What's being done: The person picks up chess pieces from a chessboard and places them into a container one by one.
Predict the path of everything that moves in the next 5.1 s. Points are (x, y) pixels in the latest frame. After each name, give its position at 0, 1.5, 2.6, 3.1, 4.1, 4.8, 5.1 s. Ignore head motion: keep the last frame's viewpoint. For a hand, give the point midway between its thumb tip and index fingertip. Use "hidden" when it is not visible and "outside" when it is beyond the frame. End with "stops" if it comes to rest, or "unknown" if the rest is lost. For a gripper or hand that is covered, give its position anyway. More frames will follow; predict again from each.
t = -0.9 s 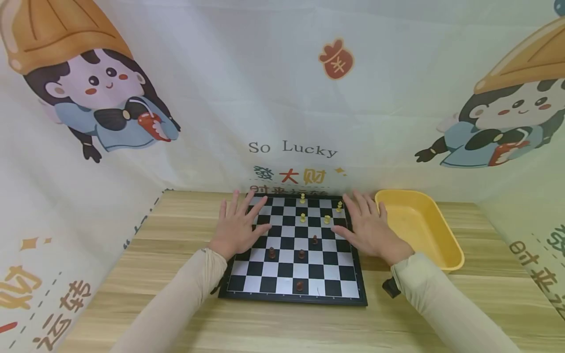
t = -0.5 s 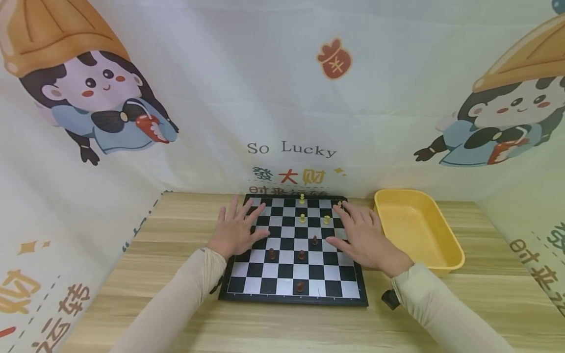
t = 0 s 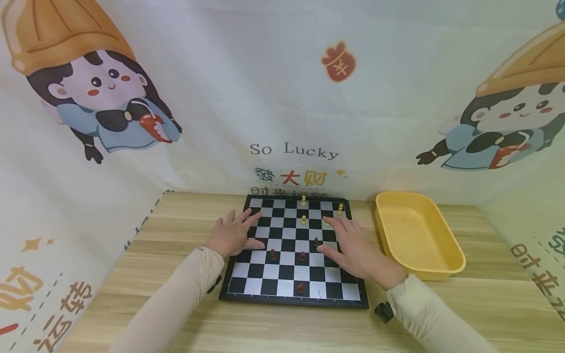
dark brown chess piece: (301, 288) (301, 288) (300, 286) (300, 285) (305, 269) (312, 252) (317, 243)
right hand: (312, 228) (292, 273) (291, 281) (290, 281) (297, 265) (303, 249) (309, 242)

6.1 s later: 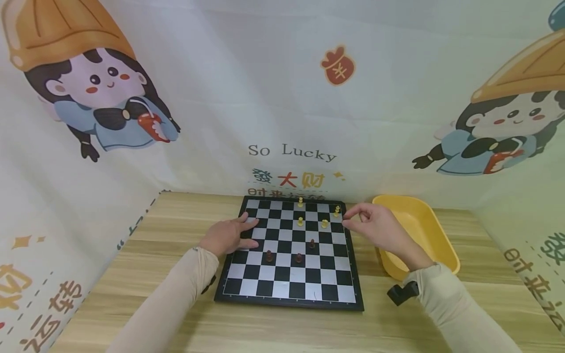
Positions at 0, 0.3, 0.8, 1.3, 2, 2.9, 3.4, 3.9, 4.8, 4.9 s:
dark brown chess piece: (343, 218) (355, 210) (375, 200) (387, 196) (391, 198) (391, 213) (389, 217) stops
right hand: (333, 218) (343, 213) (361, 202) (371, 196) (375, 200) (376, 213) (375, 216) (374, 214) (372, 199) (370, 197)

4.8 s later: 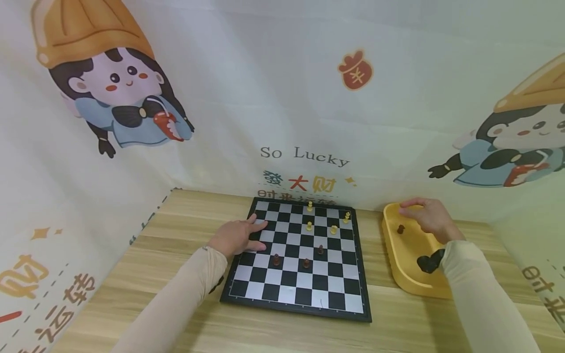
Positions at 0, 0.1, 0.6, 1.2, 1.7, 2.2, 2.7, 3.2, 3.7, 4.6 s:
dark brown chess pawn: (320, 250) (320, 250) (320, 250) (320, 250) (320, 250) (320, 250) (320, 250) (322, 248) (321, 247) (331, 236)
right hand: (384, 206) (382, 203) (372, 206) (344, 214) (326, 224) (318, 233) (312, 239) (310, 243) (309, 243) (320, 234)

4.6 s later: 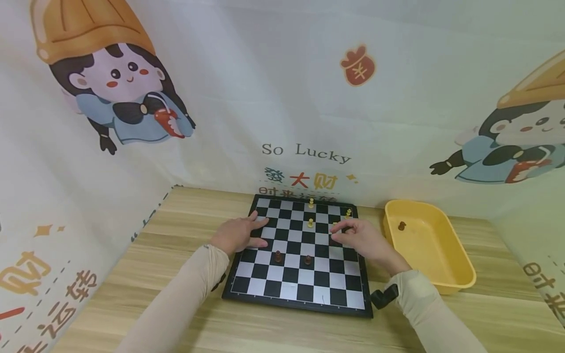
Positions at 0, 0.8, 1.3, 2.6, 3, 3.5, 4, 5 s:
dark brown chess pawn: (333, 233) (349, 223) (369, 218) (406, 217) (411, 219) (412, 223) (410, 229) (409, 228)
right hand: (321, 231) (338, 219) (355, 212) (390, 209) (394, 212) (394, 216) (393, 221) (390, 211)

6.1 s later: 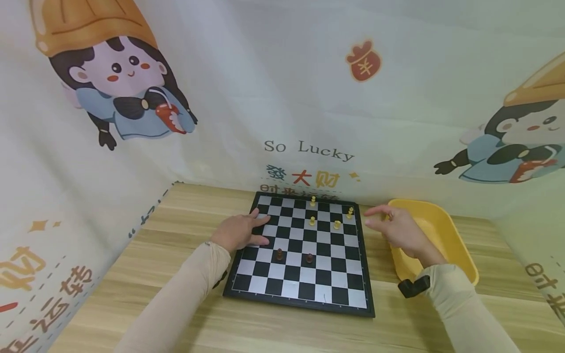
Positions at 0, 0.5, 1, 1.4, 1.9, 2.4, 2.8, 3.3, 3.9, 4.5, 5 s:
dark brown chess piece: (309, 259) (309, 259) (309, 259) (309, 259) (309, 259) (309, 256) (309, 256) (321, 243) (357, 214) (372, 206) (393, 199)
right hand: (350, 215) (325, 224) (307, 236) (301, 243) (298, 250) (298, 254) (298, 254) (310, 242) (342, 216) (356, 208) (375, 200)

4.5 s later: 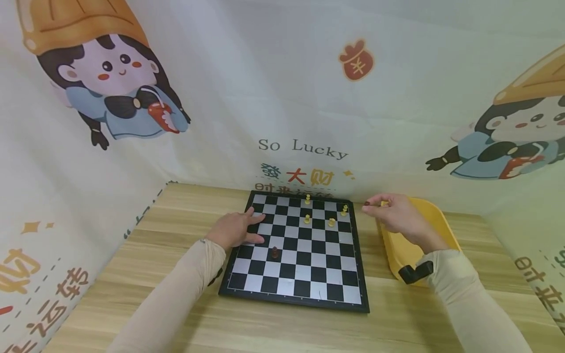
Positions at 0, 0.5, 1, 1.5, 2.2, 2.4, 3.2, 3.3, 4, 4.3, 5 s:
dark brown chess piece: (366, 204) (386, 197) (394, 196) (401, 199) (408, 208) (409, 211) (403, 216) (402, 216) (401, 217) (401, 217) hidden
right hand: (350, 206) (369, 198) (377, 195) (382, 199) (388, 209) (387, 212) (388, 212) (387, 212) (381, 201) (377, 197) (355, 200)

